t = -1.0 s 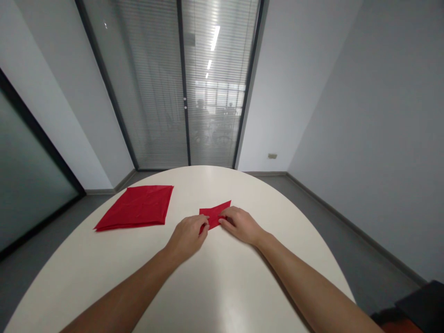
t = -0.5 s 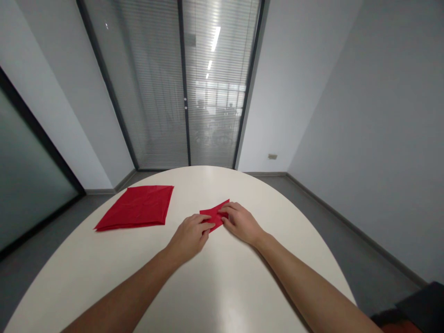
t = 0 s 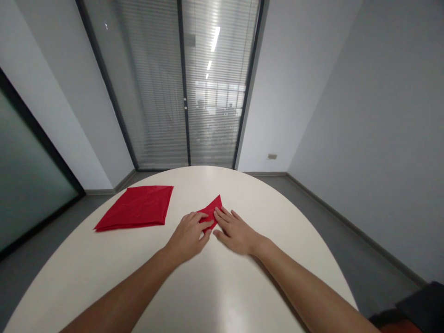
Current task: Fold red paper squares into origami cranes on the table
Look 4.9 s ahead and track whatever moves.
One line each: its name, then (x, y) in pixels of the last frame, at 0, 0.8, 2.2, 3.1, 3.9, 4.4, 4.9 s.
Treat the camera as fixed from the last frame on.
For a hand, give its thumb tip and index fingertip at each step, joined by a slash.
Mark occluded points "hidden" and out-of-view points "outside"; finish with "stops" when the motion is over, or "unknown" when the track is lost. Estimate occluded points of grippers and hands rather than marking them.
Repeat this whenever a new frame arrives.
folded red origami paper: (211, 216) (211, 217) (209, 216) (204, 217) stops
left hand: (209, 230)/(215, 223) (204, 232)/(217, 225) (209, 229)/(216, 224) (208, 234)/(214, 220) (204, 228)/(208, 222) (201, 222)/(205, 217) (198, 223)/(206, 215)
right hand: (214, 233)/(212, 213) (215, 232)/(213, 213) (216, 230)/(214, 211) (217, 226)/(212, 222) (218, 226)/(216, 229) (220, 225)/(214, 222) (219, 226)/(210, 225)

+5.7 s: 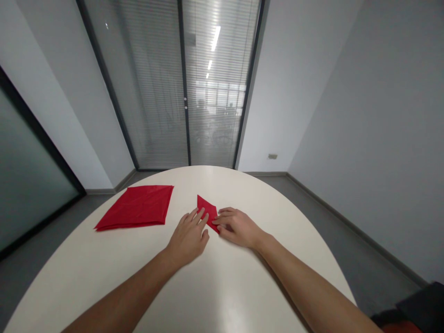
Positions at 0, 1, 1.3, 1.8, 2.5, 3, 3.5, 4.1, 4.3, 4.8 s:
folded red origami paper: (209, 214) (213, 217) (211, 217) (212, 217) (211, 219) (212, 218) (213, 220) stops
left hand: (206, 230)/(210, 216) (214, 235)/(212, 216) (210, 230)/(211, 217) (210, 234)/(209, 215) (210, 233)/(212, 216) (211, 226)/(212, 212) (210, 226)/(211, 209) (206, 220)/(208, 210) (205, 218)/(206, 208) (205, 220)/(206, 218)
right hand: (220, 228)/(210, 226) (221, 228)/(209, 221) (219, 232)/(211, 217) (217, 239)/(210, 219) (219, 230)/(210, 216) (216, 229)/(212, 210) (224, 229)/(214, 217) (226, 225)/(222, 223) (225, 227)/(222, 224) (224, 223)/(216, 220)

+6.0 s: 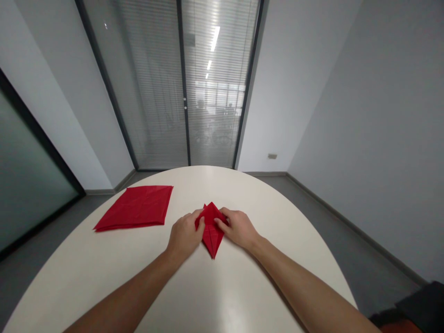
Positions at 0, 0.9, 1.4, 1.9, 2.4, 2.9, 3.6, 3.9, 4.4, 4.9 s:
folded red origami paper: (212, 227) (217, 223) (216, 227) (215, 223) (214, 222) (213, 226) (215, 227) (215, 230) stops
left hand: (201, 217)/(206, 213) (205, 220)/(209, 210) (206, 219)/(208, 222) (202, 219)/(203, 216) (202, 223)/(201, 209) (202, 222)/(204, 209) (204, 223)/(206, 215) (206, 224)/(210, 218) (209, 227)/(215, 220) (207, 223)/(213, 213)
right hand: (218, 220)/(218, 220) (223, 214)/(221, 215) (220, 216)/(218, 215) (209, 236)/(214, 201) (212, 232)/(215, 202) (221, 222)/(215, 212) (222, 220)/(220, 218) (221, 215)/(219, 213) (220, 211)/(219, 212) (220, 210)/(214, 209)

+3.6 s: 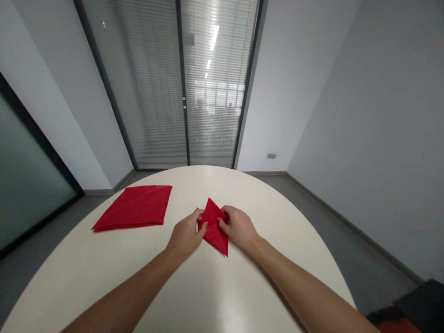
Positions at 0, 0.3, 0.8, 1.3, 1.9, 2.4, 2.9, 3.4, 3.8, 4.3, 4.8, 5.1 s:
folded red origami paper: (214, 226) (215, 230) (217, 234) (215, 233) (215, 235) (215, 238) (214, 237) (212, 233) (213, 229) (213, 227) (209, 231) (209, 231)
left hand: (204, 222)/(206, 214) (206, 223)/(210, 217) (208, 227)/(215, 219) (207, 222)/(213, 212) (208, 225)/(215, 216) (208, 225)/(214, 221) (206, 224)/(215, 214) (203, 222)/(213, 214) (207, 225)/(214, 218) (208, 227)/(215, 220) (214, 235)/(214, 233) (215, 238)/(219, 230)
right hand: (222, 219)/(220, 217) (221, 214)/(219, 212) (220, 210)/(219, 211) (220, 208)/(214, 208) (219, 209)/(216, 212) (217, 210)/(217, 212) (216, 216)/(213, 211) (216, 226)/(209, 210) (218, 225)/(210, 214) (217, 230)/(211, 212) (217, 235)/(211, 217) (216, 239)/(210, 215)

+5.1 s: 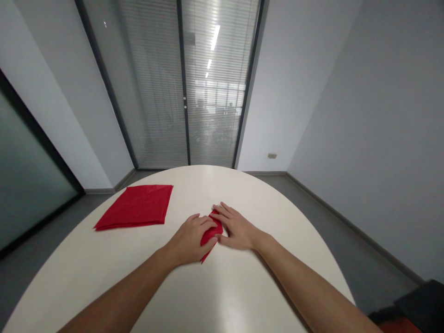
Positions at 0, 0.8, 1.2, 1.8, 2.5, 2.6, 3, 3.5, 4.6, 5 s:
folded red origami paper: (210, 231) (208, 219) (210, 219) (208, 219) (210, 219) (210, 220) (209, 218) (210, 214) (213, 222) (212, 223)
left hand: (215, 238)/(219, 230) (209, 229)/(214, 220) (209, 234)/(219, 222) (209, 228)/(214, 219) (203, 220)/(208, 221) (203, 221)/(208, 220) (201, 223)/(209, 218) (202, 222)/(209, 219) (205, 231)/(215, 218) (202, 240)/(213, 221)
right hand: (216, 239)/(211, 215) (219, 226)/(220, 221) (214, 232)/(213, 210) (217, 225)/(211, 217) (220, 220)/(215, 221) (221, 219)/(215, 219) (223, 219)/(214, 219) (222, 220)/(214, 220) (222, 230)/(208, 220) (221, 229)/(210, 222)

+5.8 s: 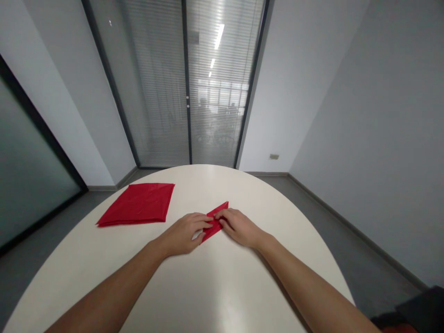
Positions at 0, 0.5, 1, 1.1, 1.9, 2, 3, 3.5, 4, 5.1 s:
folded red origami paper: (214, 221) (215, 223) (217, 216) (217, 217) (217, 216) (217, 216) (221, 214) (215, 216) (212, 217) (210, 216)
left hand: (204, 233)/(217, 227) (205, 235)/(221, 230) (210, 235)/(221, 226) (210, 235)/(221, 225) (211, 239)/(219, 233) (212, 239)/(219, 233) (211, 232)/(220, 225) (206, 223)/(208, 224) (204, 222)/(206, 218) (204, 225)/(207, 215)
right hand: (222, 222)/(215, 220) (223, 220)/(217, 216) (219, 230)/(211, 212) (218, 233)/(212, 212) (218, 228)/(214, 212) (218, 228)/(214, 212) (223, 222)/(221, 206) (218, 228)/(215, 210) (219, 228)/(211, 211) (220, 222)/(213, 218)

